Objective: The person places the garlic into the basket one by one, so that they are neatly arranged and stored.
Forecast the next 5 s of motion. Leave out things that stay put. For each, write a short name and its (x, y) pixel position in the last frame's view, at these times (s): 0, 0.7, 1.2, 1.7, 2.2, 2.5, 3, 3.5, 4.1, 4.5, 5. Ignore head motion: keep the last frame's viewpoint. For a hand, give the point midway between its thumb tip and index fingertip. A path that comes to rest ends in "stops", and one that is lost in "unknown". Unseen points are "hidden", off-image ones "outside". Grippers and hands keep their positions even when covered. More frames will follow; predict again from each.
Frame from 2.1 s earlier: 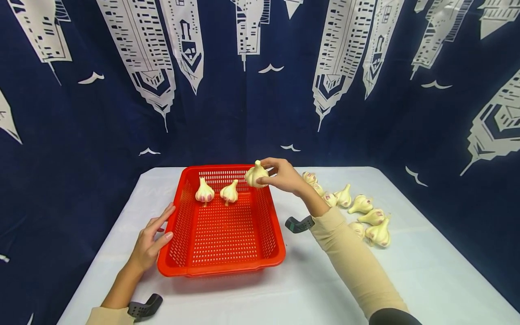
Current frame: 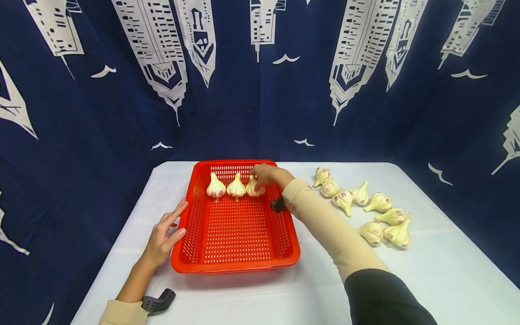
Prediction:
right hand: (259, 186) (259, 183) (261, 174) (263, 171) (273, 170) (280, 171) (293, 172) (308, 175) (330, 181) (342, 183) (351, 187)

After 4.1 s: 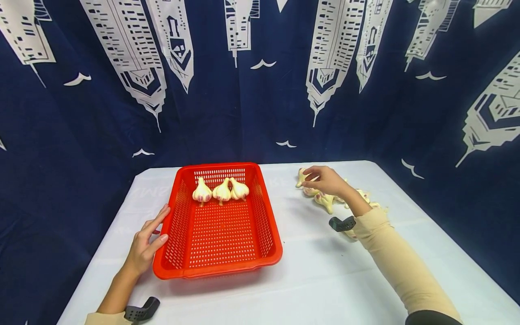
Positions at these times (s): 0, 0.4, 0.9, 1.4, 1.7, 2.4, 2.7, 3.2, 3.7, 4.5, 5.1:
white garlic bulb: (324, 200) (324, 200) (324, 200) (324, 200) (323, 201) (325, 199) (326, 196) (321, 190) (312, 187) (297, 186) (288, 183)
right hand: (309, 180) (322, 181) (331, 185) (330, 190) (328, 194) (326, 197) (328, 196) (321, 189) (312, 187) (298, 190) (289, 185)

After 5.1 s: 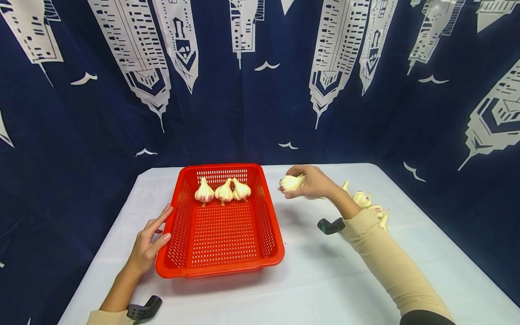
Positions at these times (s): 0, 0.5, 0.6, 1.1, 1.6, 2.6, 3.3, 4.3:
white garlic bulb: (291, 183) (282, 180) (281, 179) (267, 178) (250, 178) (215, 185) (200, 208) (202, 209)
right hand: (292, 186) (283, 182) (282, 181) (272, 181) (254, 181) (222, 189) (212, 210) (209, 209)

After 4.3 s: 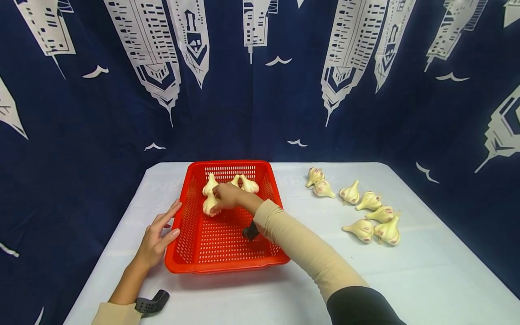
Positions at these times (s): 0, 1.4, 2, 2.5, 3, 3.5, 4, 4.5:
right hand: (218, 205) (233, 180) (260, 172) (284, 169) (307, 171) (326, 176) (329, 181) (326, 186)

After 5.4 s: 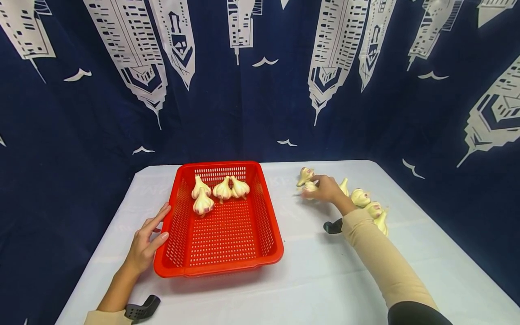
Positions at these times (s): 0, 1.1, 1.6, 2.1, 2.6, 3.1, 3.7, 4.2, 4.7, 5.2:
white garlic bulb: (309, 189) (299, 182) (292, 177) (278, 170) (256, 162) (232, 166) (219, 177) (221, 189) (220, 199) (221, 204)
right hand: (313, 188) (301, 184) (294, 176) (282, 169) (261, 162) (237, 167) (224, 178) (228, 191) (225, 199) (226, 204)

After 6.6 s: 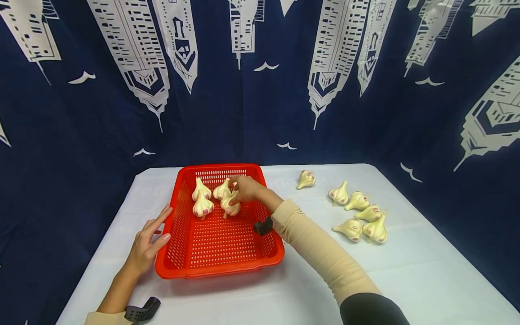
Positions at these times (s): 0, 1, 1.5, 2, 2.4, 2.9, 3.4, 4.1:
right hand: (234, 195) (246, 185) (258, 173) (283, 169) (298, 170) (309, 173) (307, 178) (313, 182)

